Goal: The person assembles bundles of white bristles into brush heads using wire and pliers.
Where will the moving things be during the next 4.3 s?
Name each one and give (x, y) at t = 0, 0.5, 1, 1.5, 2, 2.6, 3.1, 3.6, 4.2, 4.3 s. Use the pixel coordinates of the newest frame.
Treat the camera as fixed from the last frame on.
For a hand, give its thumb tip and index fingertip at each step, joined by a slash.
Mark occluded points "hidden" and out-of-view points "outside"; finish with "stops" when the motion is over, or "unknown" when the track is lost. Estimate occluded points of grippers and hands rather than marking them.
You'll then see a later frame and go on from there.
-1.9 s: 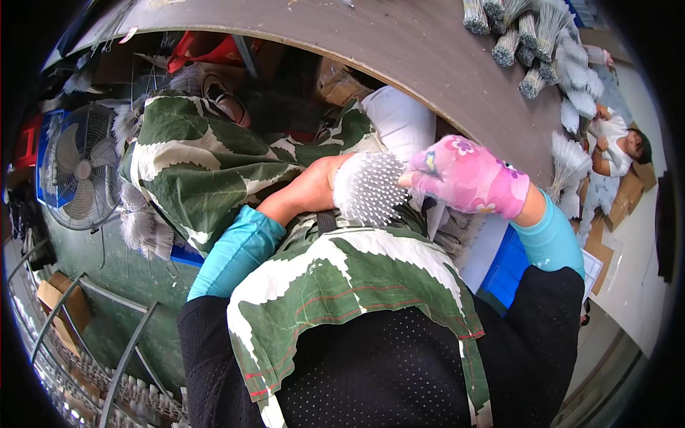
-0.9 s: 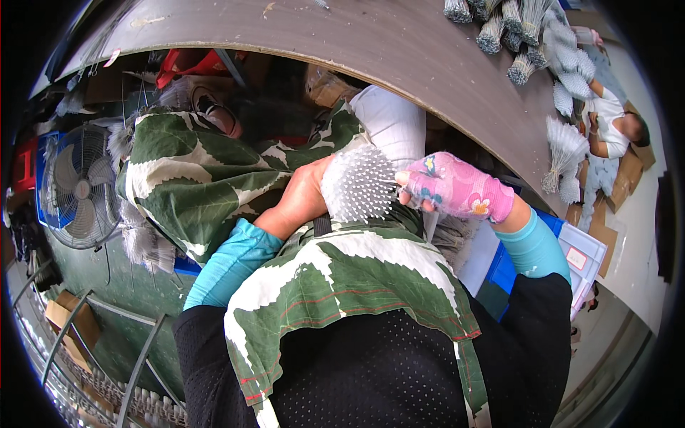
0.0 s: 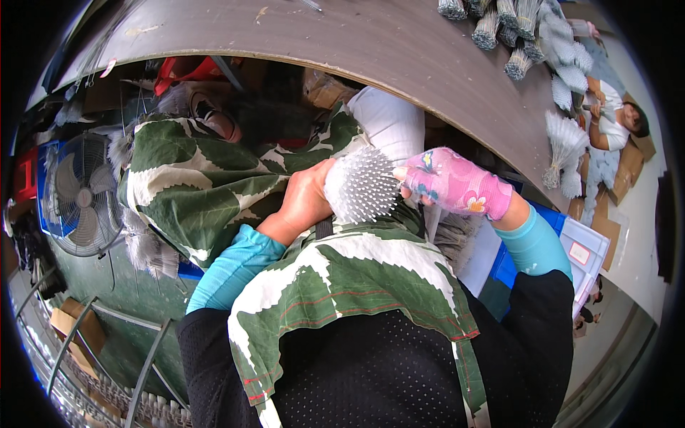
right hand: (395, 173)/(411, 194) (393, 168)/(405, 190) (396, 188)/(413, 195) (395, 185)/(411, 195) (396, 186)/(414, 201) (391, 188)/(411, 199) (391, 192)/(410, 199) (394, 191)/(412, 202) (388, 193)/(411, 188) (386, 193)/(410, 189)

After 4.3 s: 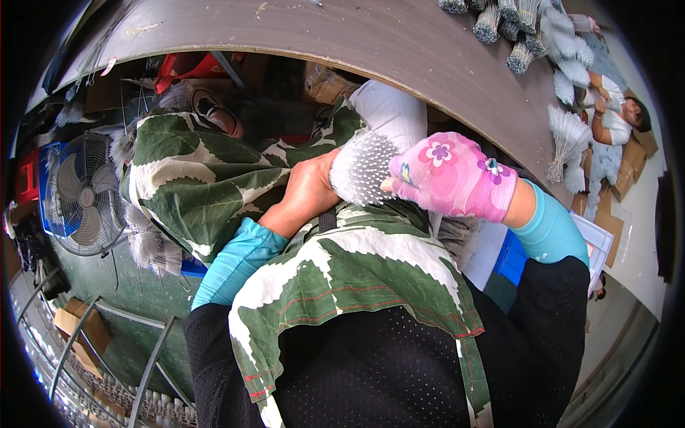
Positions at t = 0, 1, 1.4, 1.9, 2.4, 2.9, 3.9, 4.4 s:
bundle of white bristle brushes: (364, 168) (366, 169) (368, 171) (369, 173) (369, 174) (370, 175) (371, 177) (372, 181)
right hand: (389, 186)/(413, 182) (384, 190)/(406, 201) (386, 180)/(411, 197) (393, 177)/(414, 200) (392, 179)/(408, 201) (395, 185)/(409, 207) (399, 171)/(413, 179) (394, 172)/(417, 169)

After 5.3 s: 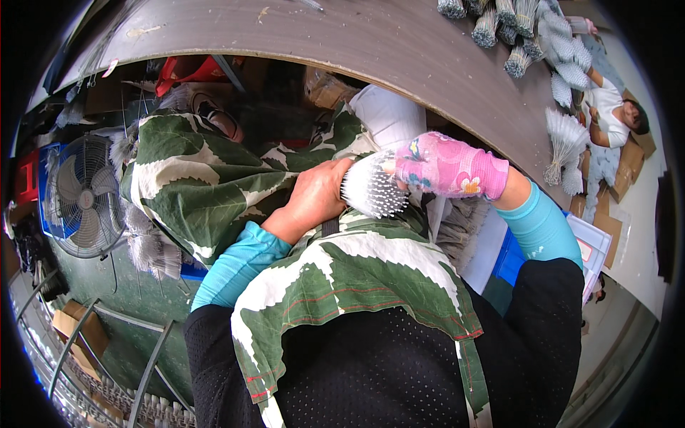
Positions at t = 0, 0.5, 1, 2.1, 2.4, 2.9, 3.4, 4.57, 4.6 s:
right hand: (385, 173)/(407, 188) (391, 184)/(410, 196) (384, 181)/(404, 191) (398, 173)/(418, 190) (388, 172)/(409, 180) (390, 170)/(411, 184) (388, 169)/(408, 177) (379, 182)/(399, 205) (379, 183)/(399, 205)

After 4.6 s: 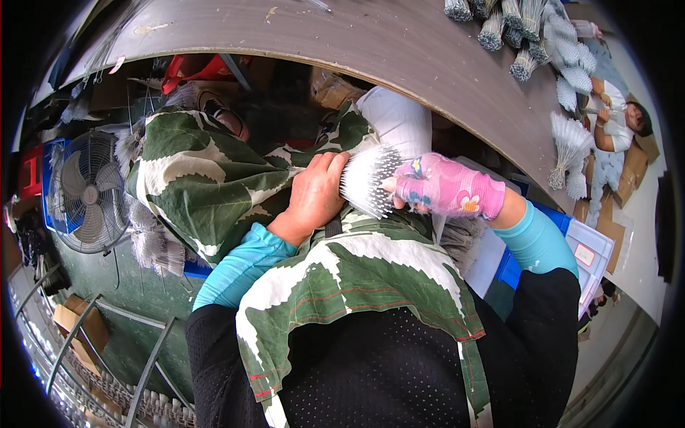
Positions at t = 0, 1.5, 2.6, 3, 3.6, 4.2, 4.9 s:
bundle of white bristle brushes: (369, 181) (374, 187) (342, 164) (349, 167) (353, 172) (357, 173) (364, 178)
small blue-handled snips: hidden hidden (400, 163) (419, 150) (403, 173) (408, 177) (408, 188)
left hand: (342, 182)/(348, 157) (344, 185)/(352, 161) (351, 178)/(350, 152) (349, 175)/(351, 157) (352, 181)/(353, 163) (354, 186)/(355, 169) (362, 193)/(360, 167)
right hand: (385, 184)/(405, 207) (395, 167)/(410, 176) (378, 158)/(366, 153) (414, 124)/(394, 153) (400, 165)/(408, 182) (403, 168)/(415, 186) (392, 175)/(413, 186)

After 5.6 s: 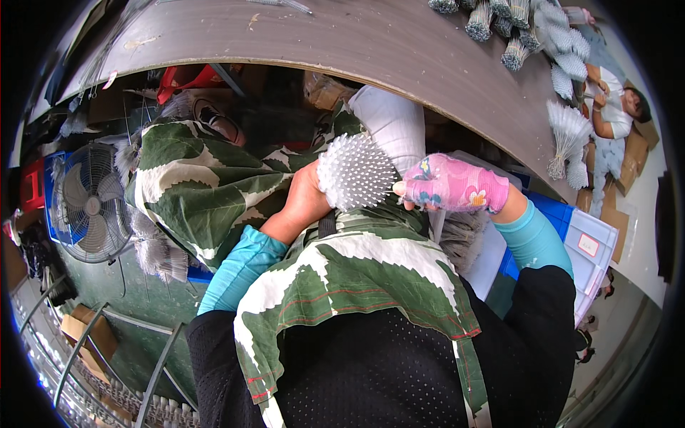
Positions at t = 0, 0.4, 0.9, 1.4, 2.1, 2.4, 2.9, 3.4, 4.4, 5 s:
bundle of white bristle brushes: (355, 172) (350, 166) (335, 152) (334, 149) (339, 157) stops
small blue-handled snips: (400, 195) (399, 185) (396, 171) (391, 157) (394, 165) (394, 168) (393, 175) (389, 181) (390, 157) (396, 167)
left hand: (352, 188)/(351, 167) (350, 182)/(350, 159) (341, 173)/(344, 151) (341, 173)/(343, 151) (341, 177)/(343, 153) stops
right hand: (396, 191)/(410, 208) (397, 183)/(410, 198) (396, 166)/(402, 186) (393, 151)/(398, 176) (396, 162)/(402, 181) (394, 163)/(406, 184) (392, 170)/(403, 190) (387, 177)/(402, 189) (395, 161)/(383, 149) (401, 168)/(397, 178)

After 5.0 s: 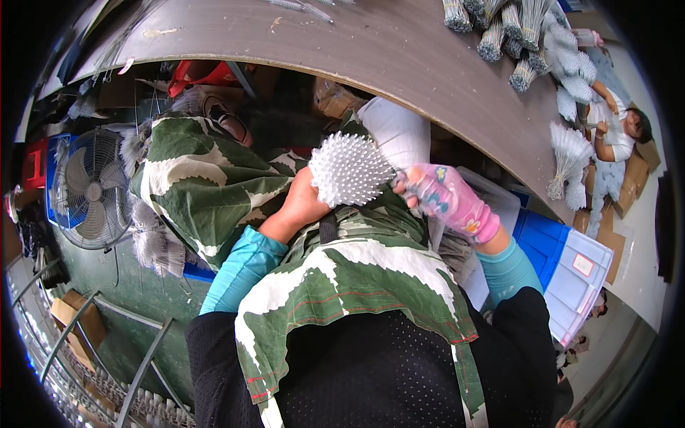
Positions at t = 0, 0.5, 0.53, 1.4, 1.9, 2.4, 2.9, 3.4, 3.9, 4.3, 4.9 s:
bundle of white bristle brushes: (348, 170) (354, 175) (353, 175) (355, 174) (357, 172) (370, 179) (371, 178) (369, 179) (359, 167) (356, 169) (343, 159)
small blue-handled snips: (401, 179) (402, 186) (402, 186) (404, 187) (402, 139) hidden hidden hidden (409, 132) (397, 164) (383, 164)
right hand: (406, 180)/(401, 189) (401, 179)/(411, 196) (401, 181)/(411, 197) (404, 177)/(412, 194) (402, 146)/(392, 151) (374, 176)/(399, 189) (370, 179)/(398, 186) (368, 181)/(392, 192) (398, 163)/(386, 140) (377, 198)/(366, 142) (346, 182)/(361, 145)

